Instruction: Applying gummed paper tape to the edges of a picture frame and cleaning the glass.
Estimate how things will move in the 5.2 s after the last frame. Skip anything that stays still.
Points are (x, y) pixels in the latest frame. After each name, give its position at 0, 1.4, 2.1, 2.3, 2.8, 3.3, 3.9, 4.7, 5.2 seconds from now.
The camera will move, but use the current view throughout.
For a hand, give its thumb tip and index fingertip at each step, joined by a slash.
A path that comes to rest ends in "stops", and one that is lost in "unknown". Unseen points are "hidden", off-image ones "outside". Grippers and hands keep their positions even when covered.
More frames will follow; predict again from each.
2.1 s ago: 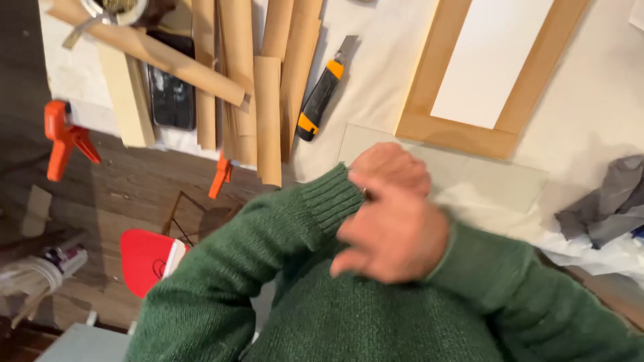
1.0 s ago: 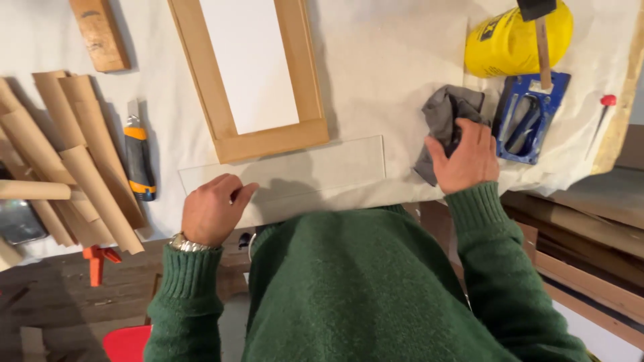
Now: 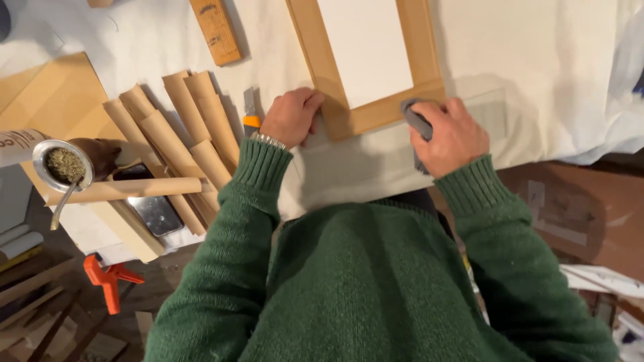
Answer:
gray cloth rag: (419, 126) (368, 101) (335, 109) (354, 96) (547, 80) (503, 83) stops
left hand: (319, 96)/(318, 111) (319, 90)/(315, 104) (315, 90)/(310, 103) (318, 88)/(312, 100) (330, 117)/(323, 117) (313, 89)/(311, 97) (308, 86)/(306, 95) (308, 77)/(302, 90) (310, 74)/(304, 87)
right hand: (411, 127)/(415, 107) (380, 122)/(381, 91) (340, 148)/(340, 120) (352, 133)/(352, 106) (566, 61)/(595, 32) (461, 80)/(481, 75) (319, 125)/(331, 128) (321, 125)/(330, 134) (355, 149)/(363, 148)

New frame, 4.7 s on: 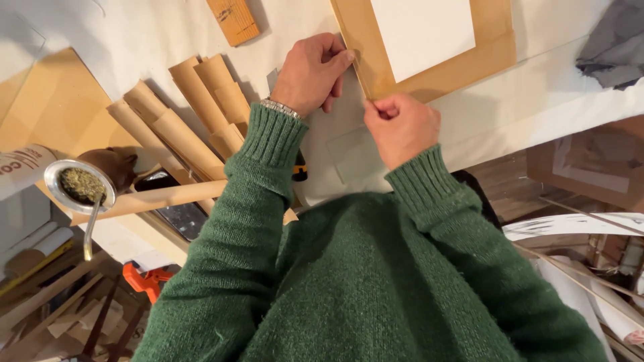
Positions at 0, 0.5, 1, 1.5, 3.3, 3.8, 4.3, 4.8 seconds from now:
wooden picture frame with white backing and brown tape: (423, 28) (423, 28) (423, 28) (423, 28) (423, 28) (423, 28) (423, 28) outside
left hand: (350, 52)/(343, 68) (352, 48)/(345, 64) (353, 47)/(348, 61) (349, 54)/(347, 65) (329, 2)/(335, 16) outside outside (336, 28)/(321, 10)
right hand: (366, 105)/(377, 113) (413, 127)/(421, 124) (394, 118)/(398, 117) (560, 41)/(574, 32) (507, 71)/(512, 82) (447, 115)/(429, 120) (456, 107)/(444, 107) outside

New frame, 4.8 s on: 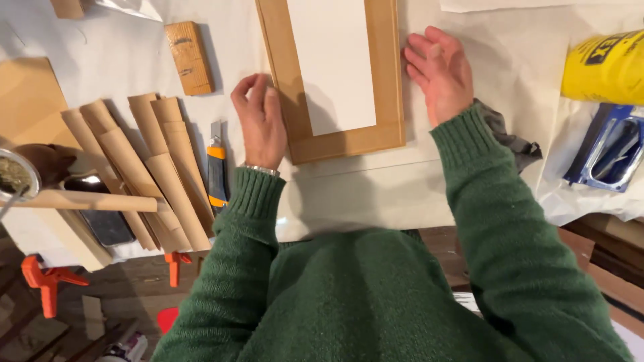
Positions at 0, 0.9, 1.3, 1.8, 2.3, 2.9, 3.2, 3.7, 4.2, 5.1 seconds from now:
wooden picture frame with white backing and brown tape: (332, 58) (341, 207) (399, 263) (436, 214) (390, 100) (353, 87) stops
left hand: (270, 92)/(264, 74) (276, 164)/(282, 148) (357, 219)/(358, 171) (228, 250)/(236, 240) (350, 140)/(308, 111) (287, 134)/(276, 117) (288, 135)/(283, 123) (277, 146)/(276, 133) (274, 172)/(275, 164) (184, 284)/(183, 282)
right hand: (439, 47)/(431, 33) (411, 281)/(384, 242) (487, 177)/(485, 106) (501, 169)/(505, 176) (441, 111)/(433, 110) (413, 93)/(434, 94) (419, 48)/(441, 49) (432, 130)/(434, 84) (452, 126)/(436, 128) (216, 266)/(184, 267)

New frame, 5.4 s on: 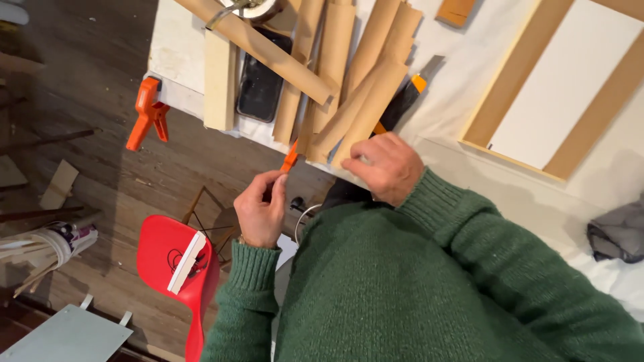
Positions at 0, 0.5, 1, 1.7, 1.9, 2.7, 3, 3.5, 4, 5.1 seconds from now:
short brown gummed paper tape strip: (370, 113) (476, 178) (502, 186) (536, 183) (536, 183) (536, 183) (513, 189) (509, 188) (502, 196) (492, 188)
black foam brush with wooden handle: hidden hidden hidden outside outside outside (628, 203) (531, 179) (534, 192) (557, 212)
left hand: (282, 179)/(279, 176) (416, 175)/(433, 129) (451, 170)/(458, 159) (483, 193)/(483, 181) (487, 201)/(486, 190) (478, 207)/(488, 194) (457, 186)/(462, 170) (460, 189)/(461, 171) (446, 198)/(456, 184) (433, 190)/(451, 178)
right hand: (360, 175)/(345, 164) (533, 193)/(532, 192) (547, 204)/(552, 206) outside outside unknown

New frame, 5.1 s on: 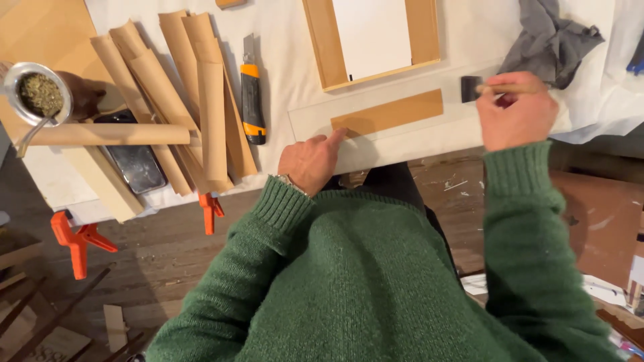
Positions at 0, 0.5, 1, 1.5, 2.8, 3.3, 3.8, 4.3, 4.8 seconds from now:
black foam brush with wooden handle: (490, 88) (420, 103) (402, 126) (401, 111) (426, 100) (510, 87) outside outside outside
left hand: (330, 150)/(340, 129) (328, 145)/(339, 129) (326, 147)/(330, 137) (282, 220)/(270, 220) (291, 206)/(280, 207) (308, 201)/(296, 203) (361, 197)/(348, 202) (403, 198)/(390, 202) (393, 187)/(380, 189)
right hand: (476, 92)/(480, 86) (440, 100)/(442, 96) (401, 133)/(401, 124) (383, 131)/(378, 121) (393, 120)/(390, 113) (506, 98)/(507, 88) outside outside (489, 101)/(478, 92)

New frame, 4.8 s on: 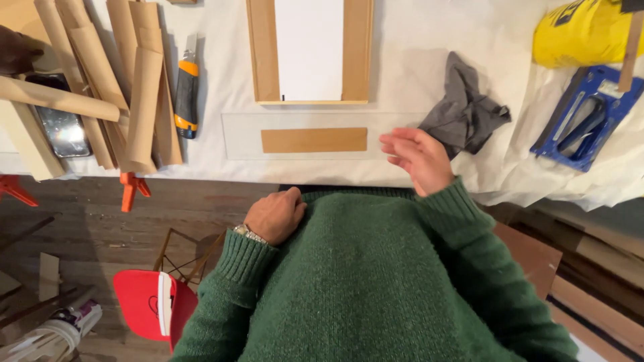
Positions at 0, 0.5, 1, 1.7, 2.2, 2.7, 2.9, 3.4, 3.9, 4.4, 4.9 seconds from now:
short brown gummed paper tape strip: (314, 140) (324, 143) (315, 139) (308, 87) (323, 88) stops
left hand: (304, 205)/(293, 204) (271, 205)/(262, 202) (270, 205)/(264, 204) (265, 131)/(250, 114) (254, 95)/(239, 80) (261, 97)/(246, 78) (260, 98)/(248, 79) (258, 96)/(256, 87) (262, 100)/(256, 86) stops
right hand: (402, 143)/(398, 133) (386, 143)/(383, 134) (379, 146)/(363, 137) (367, 67)/(369, 61) (381, 89)/(385, 86) (380, 92)/(386, 89) (379, 92)/(385, 89) (374, 95)/(382, 89) (370, 97)/(382, 90) stops

